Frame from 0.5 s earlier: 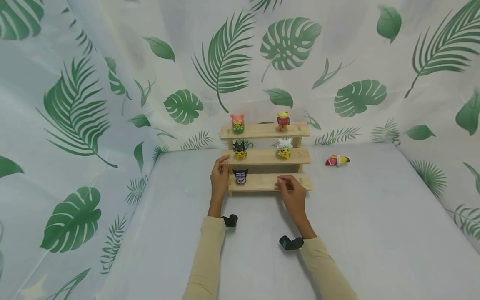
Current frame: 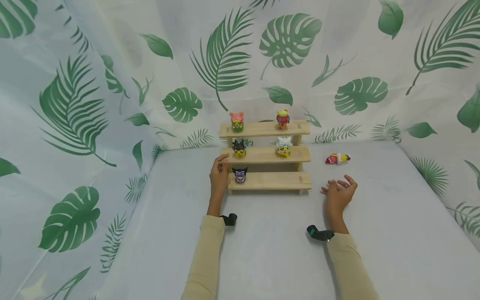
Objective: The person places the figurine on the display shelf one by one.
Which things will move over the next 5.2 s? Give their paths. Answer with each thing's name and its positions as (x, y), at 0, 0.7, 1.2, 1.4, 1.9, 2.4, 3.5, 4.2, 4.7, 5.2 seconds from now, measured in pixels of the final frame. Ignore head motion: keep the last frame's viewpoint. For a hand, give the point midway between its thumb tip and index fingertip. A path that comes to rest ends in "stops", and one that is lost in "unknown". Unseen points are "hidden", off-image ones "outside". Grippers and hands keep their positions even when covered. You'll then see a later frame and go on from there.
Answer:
pink, white and yellow figurine: (337, 159) (337, 159) (337, 159) (336, 162) (335, 162) (337, 159) (332, 166) (327, 169) (324, 167) (309, 169)
right hand: (346, 176) (354, 166) (349, 160) (346, 160) (346, 160) (350, 159) (340, 164) (332, 168) (329, 167) (314, 168)

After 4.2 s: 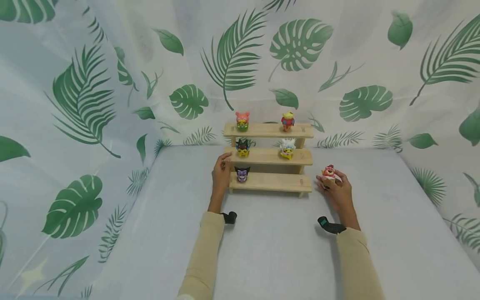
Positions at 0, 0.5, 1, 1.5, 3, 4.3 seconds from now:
pink, white and yellow figurine: (329, 173) (327, 170) (312, 171) (292, 173) (289, 175) (288, 175)
right hand: (334, 173) (331, 171) (316, 171) (299, 175) (295, 176) (294, 176)

